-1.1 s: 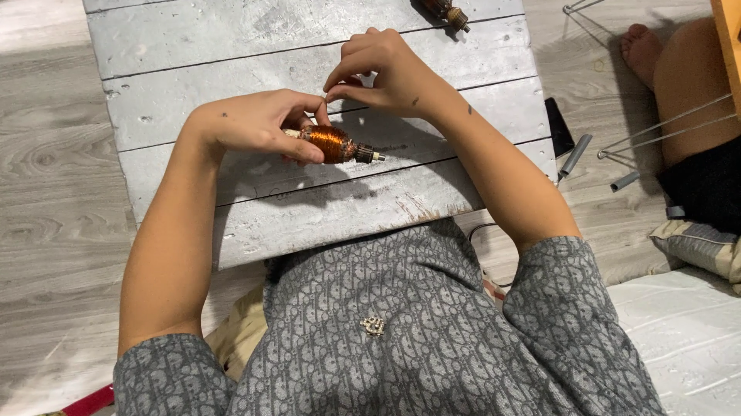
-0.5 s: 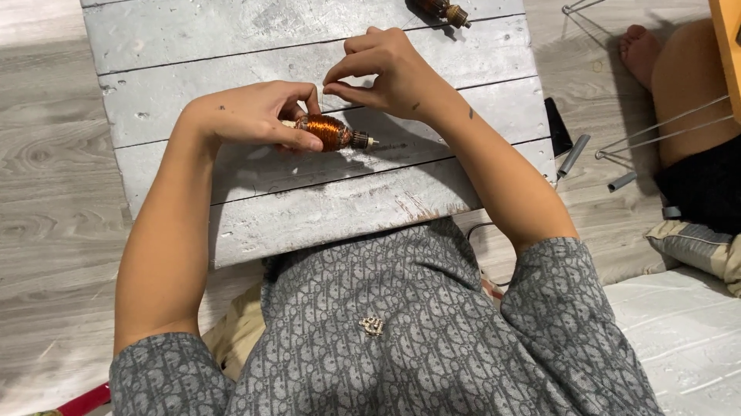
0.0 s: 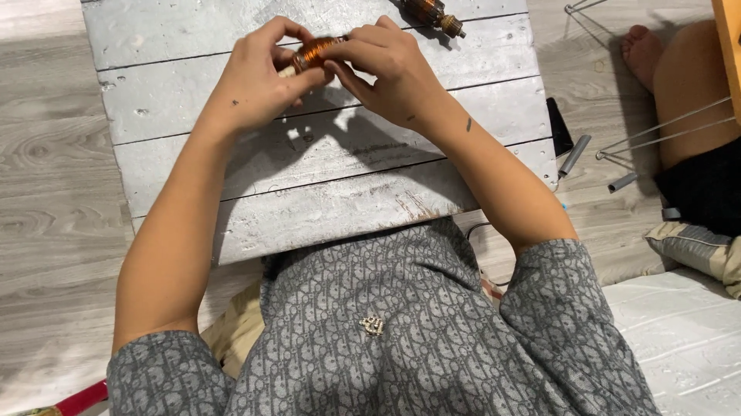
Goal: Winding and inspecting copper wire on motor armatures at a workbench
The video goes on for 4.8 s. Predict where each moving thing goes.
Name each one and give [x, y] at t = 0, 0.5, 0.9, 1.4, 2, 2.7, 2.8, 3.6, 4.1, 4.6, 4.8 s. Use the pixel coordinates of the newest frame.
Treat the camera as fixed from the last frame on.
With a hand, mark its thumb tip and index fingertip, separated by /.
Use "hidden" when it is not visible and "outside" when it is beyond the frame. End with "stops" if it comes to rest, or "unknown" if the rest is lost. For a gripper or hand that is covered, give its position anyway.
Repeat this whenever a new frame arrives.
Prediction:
bright copper-wound motor armature: [315, 53] [303, 18] [283, 17] [305, 48] [305, 75] [344, 127] [343, 124] [332, 110] [315, 74] [306, 51] [308, 49]
left hand: [329, 75]/[311, 48] [318, 37]/[315, 25] [284, 27]/[298, 27] [286, 35]/[334, 41] [310, 97]/[335, 84] [355, 155]/[364, 120] [355, 149]/[359, 113] [342, 132]/[335, 94] [327, 92]/[309, 60] [320, 76]/[313, 43] [324, 72]/[324, 54]
right hand: [329, 59]/[321, 53] [337, 57]/[331, 49] [345, 42]/[332, 41] [343, 40]/[336, 36] [343, 55]/[341, 63] [348, 45]/[341, 49] [348, 41]/[342, 44] [344, 35]/[342, 44] [332, 67]/[320, 66] [331, 69]/[328, 66] [333, 68]/[331, 63]

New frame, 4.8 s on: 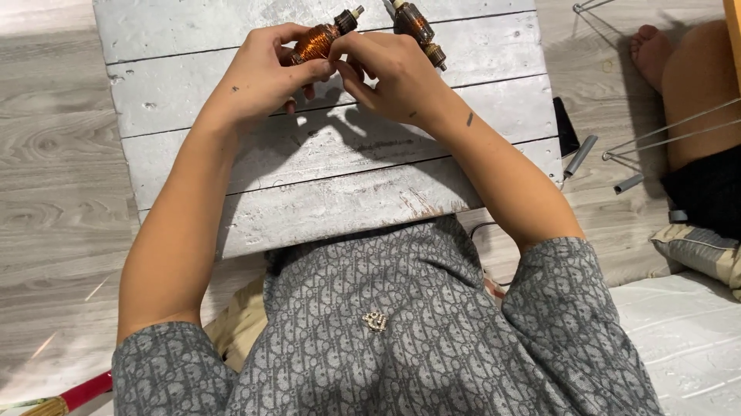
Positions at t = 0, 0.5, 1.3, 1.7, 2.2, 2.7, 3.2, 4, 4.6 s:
bright copper-wound motor armature: [314, 45] [315, 35] [296, 15] [291, 12] [273, 9] [221, 12] [186, 9] [176, 8] outside
dark worn motor armature: [413, 25] [413, 25] [413, 25] [413, 25] [394, 36] [411, 4] [411, 4] [419, 13] outside
left hand: [330, 68]/[330, 50] [329, 47]/[331, 49] [305, 19]/[316, 24] [299, 12]/[308, 19] [285, 1]/[294, 14] outside outside outside outside
right hand: [339, 64]/[337, 59] [342, 57]/[339, 56] [445, 7]/[452, 8] [431, 38]/[381, 23] [415, 42]/[403, 27] [417, 13]/[416, 11] [431, 16]/[428, 5] [431, 21]/[429, 5] outside

